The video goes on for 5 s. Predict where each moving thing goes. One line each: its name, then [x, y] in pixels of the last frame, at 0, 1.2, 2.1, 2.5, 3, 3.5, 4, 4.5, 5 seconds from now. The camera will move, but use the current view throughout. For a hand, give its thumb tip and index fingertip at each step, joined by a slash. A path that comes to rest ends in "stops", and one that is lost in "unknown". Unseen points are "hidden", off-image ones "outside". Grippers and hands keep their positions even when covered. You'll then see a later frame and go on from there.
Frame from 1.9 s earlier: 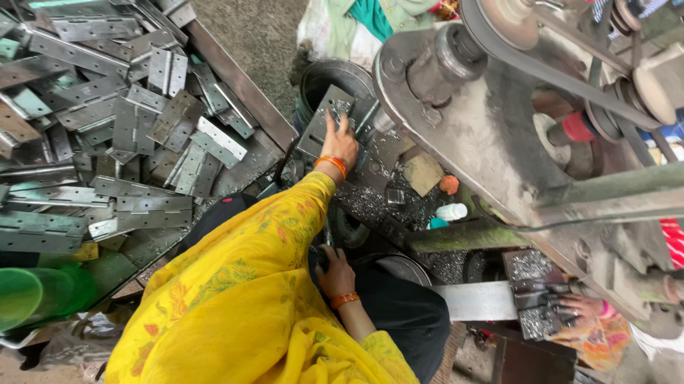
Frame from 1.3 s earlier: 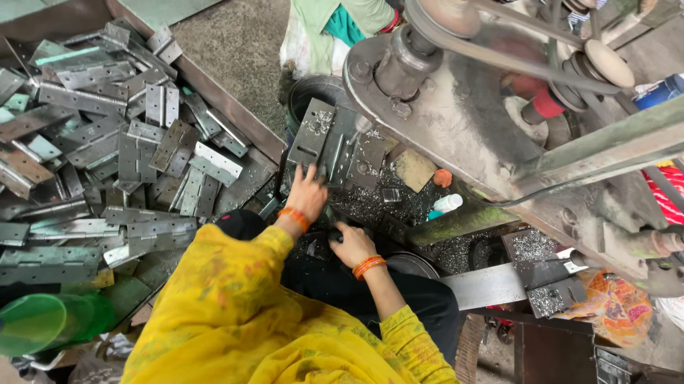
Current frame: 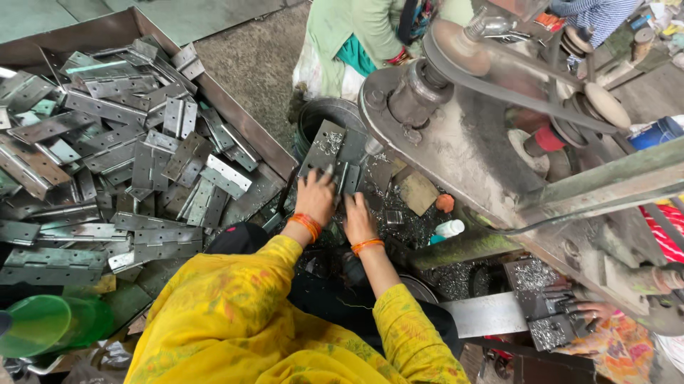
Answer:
steel butt hinge: [346, 181] [351, 154] [350, 137] [357, 139] [355, 138] [355, 138] [355, 138] hidden hidden
steel butt hinge: [168, 242] [168, 242] [168, 242] [168, 242] [160, 233] [202, 175] [338, 167] [354, 142] [352, 149]
metal lever with black knob: [334, 241] [332, 242] [333, 236] [332, 256] [327, 233] [330, 230] [336, 234] [339, 241] [337, 232]
left hand: [332, 198]/[335, 176] [334, 183]/[336, 174] [341, 167]/[341, 160] [345, 173]/[343, 168] [181, 232]/[181, 225] [208, 186]/[200, 174] [330, 179]/[327, 173] [356, 184]/[355, 177] [336, 203]/[339, 191]
right hand: [348, 216]/[348, 191] [324, 280]/[330, 258] [332, 262]/[339, 243] [328, 277]/[335, 255] [332, 256]/[334, 239] [332, 258]/[335, 242] [332, 259]/[337, 240] stops

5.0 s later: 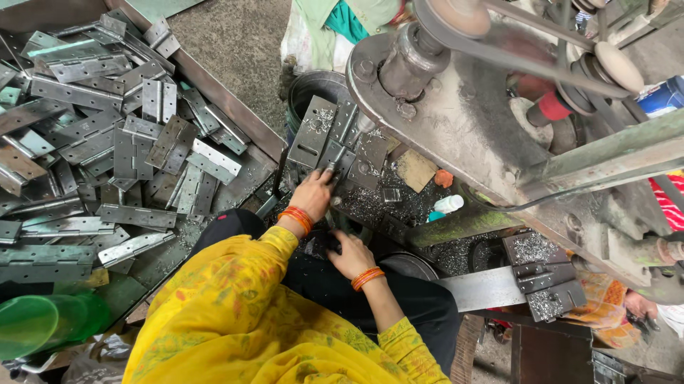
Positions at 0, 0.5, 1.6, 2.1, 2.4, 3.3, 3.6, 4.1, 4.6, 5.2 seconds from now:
steel butt hinge: [341, 142] [340, 135] [342, 148] [338, 137] [338, 131] [341, 132] [344, 122] [333, 166] [334, 196] [331, 170]
left hand: [329, 197]/[332, 185] [340, 190]/[335, 174] [331, 168]/[329, 159] [333, 172]/[331, 160] [335, 167]/[332, 156] [335, 161]/[332, 152] [337, 155]/[334, 147] [321, 204]/[317, 201] [328, 205]/[326, 197] [316, 178]/[314, 162]
right hand: [328, 251]/[333, 231] [330, 248]/[337, 229] [321, 265]/[323, 246] [328, 254]/[334, 234] [326, 259]/[329, 241] [328, 259]/[333, 238] [322, 272]/[325, 251] [330, 246]/[335, 228] [345, 232]/[355, 211] [339, 207]/[336, 189]

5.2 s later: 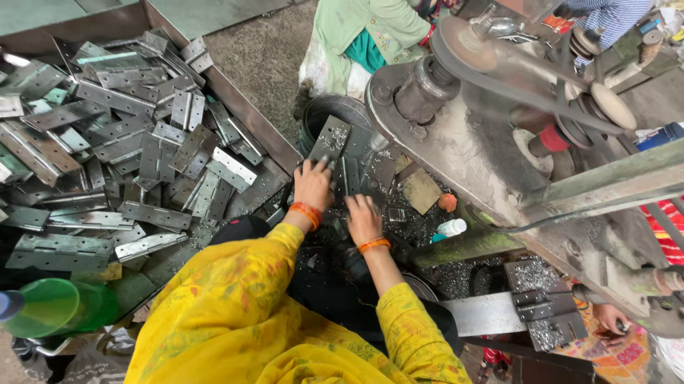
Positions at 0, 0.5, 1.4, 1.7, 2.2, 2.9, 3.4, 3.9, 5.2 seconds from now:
steel butt hinge: [346, 177] [350, 169] [350, 153] [355, 146] [357, 148] [363, 141] stops
steel butt hinge: [212, 196] [212, 196] [212, 196] [212, 196] [212, 196] [212, 196] [215, 192] [218, 184] [349, 162]
metal lever with black knob: [349, 230] [346, 230] [329, 250] [339, 235] [339, 241] [339, 246] [337, 220] [337, 223] [342, 231]
left hand: [331, 185]/[330, 169] [338, 196]/[338, 183] [340, 186]/[338, 180] [345, 173]/[345, 168] [346, 182]/[346, 174] [343, 178]/[341, 167] [220, 208]/[212, 200] [220, 201]/[217, 195] [338, 205]/[340, 199]
right hand: [350, 214]/[349, 197] [347, 243]/[355, 222] [320, 281]/[327, 262] [336, 259]/[342, 243] [336, 264]/[342, 246] [330, 274]/[334, 256] [343, 239]/[348, 227] [343, 246]/[348, 233] [336, 249]/[344, 233]

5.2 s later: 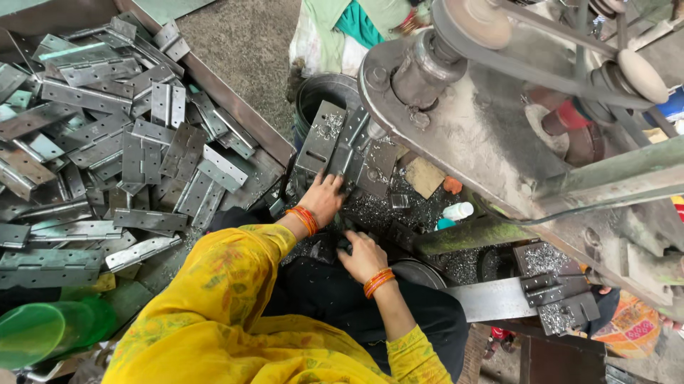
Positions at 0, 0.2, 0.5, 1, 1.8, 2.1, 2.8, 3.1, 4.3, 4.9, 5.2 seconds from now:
steel butt hinge: [346, 158] [350, 145] [350, 141] [357, 133] [353, 141] [354, 133] [353, 137] [347, 171] [345, 167] [351, 155] [350, 146]
metal lever with black knob: [343, 231] [342, 233] [335, 245] [338, 249] [340, 242] [344, 244] [345, 233] [344, 230] [351, 214] [341, 238] [334, 244]
left hand: [337, 202]/[339, 196] [338, 197]/[342, 187] [342, 195]/[342, 184] [344, 177]/[343, 171] [347, 179]/[345, 173] [351, 163]/[349, 149] [345, 171]/[341, 165] [335, 207]/[332, 196] [340, 203]/[336, 183] [336, 188]/[335, 182] [339, 176]/[340, 167]
right hand: [338, 252]/[345, 233] [340, 257]/[346, 237] [327, 286]/[335, 259] [333, 279]/[339, 256] [333, 282]/[339, 257] [342, 269]/[349, 247] [341, 260]/[348, 237] [341, 255]/[347, 234] [350, 215]/[351, 191] [337, 270]/[345, 244] [328, 278]/[335, 254]

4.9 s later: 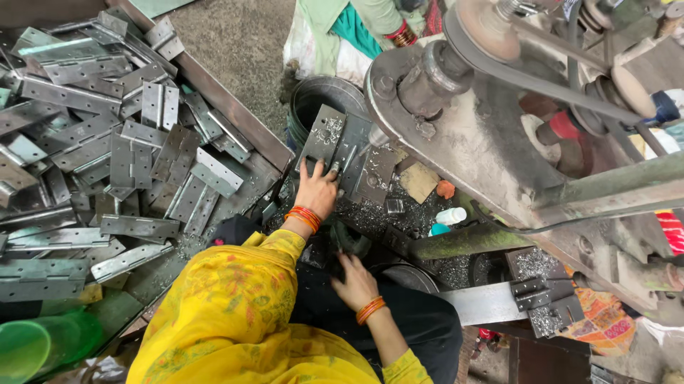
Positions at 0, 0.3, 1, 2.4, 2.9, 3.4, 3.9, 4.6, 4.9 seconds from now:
steel butt hinge: [348, 160] [347, 151] [353, 152] [356, 134] [356, 134] [356, 134] [356, 134] hidden hidden
shiny steel butt hinge: [217, 172] [217, 172] [217, 172] [200, 169] [192, 198] [334, 177] [347, 156] [347, 138] [345, 150]
metal lever with black knob: [338, 243] [330, 249] [333, 254] [334, 236] [339, 239] [340, 236] [340, 239] [339, 239] [330, 255]
left hand: [332, 193]/[331, 186] [335, 180]/[335, 171] [344, 185]/[343, 172] [236, 183]/[227, 172] [205, 202]/[181, 187] [309, 177]/[303, 153] [329, 197]/[328, 186] [337, 188]/[334, 180] [335, 184]/[332, 177]
right hand: [334, 276]/[341, 250] [325, 284]/[332, 260] [324, 291]/[328, 267] [341, 263]/[344, 244] [340, 263]/[343, 247] [337, 260]/[341, 242] [336, 263]/[342, 242] [340, 267]/[343, 246] [321, 293]/[329, 268]

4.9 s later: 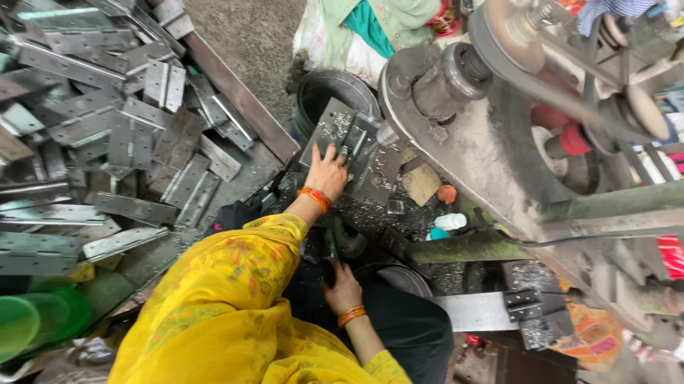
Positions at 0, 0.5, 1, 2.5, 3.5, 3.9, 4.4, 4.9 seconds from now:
shiny steel butt hinge: [359, 142] [357, 131] [363, 133] [356, 187] [361, 154] [358, 147] [361, 138] [362, 135]
metal lever with black knob: [331, 246] [332, 245] [340, 235] [343, 230] [334, 243] [342, 237] [343, 231] [338, 240]
left hand: [343, 175]/[340, 168] [351, 164]/[352, 156] [354, 170]/[351, 156] [336, 171]/[336, 161] [344, 193]/[342, 175] [343, 174]/[342, 167] [348, 169]/[348, 164] [353, 173]/[349, 159]
right hand: [321, 283]/[330, 259] [324, 280]/[332, 257] [341, 266]/[346, 244] [369, 215]/[385, 196] [324, 278]/[333, 253] [338, 265]/[345, 242] [341, 261]/[346, 240] [334, 266]/[341, 243]

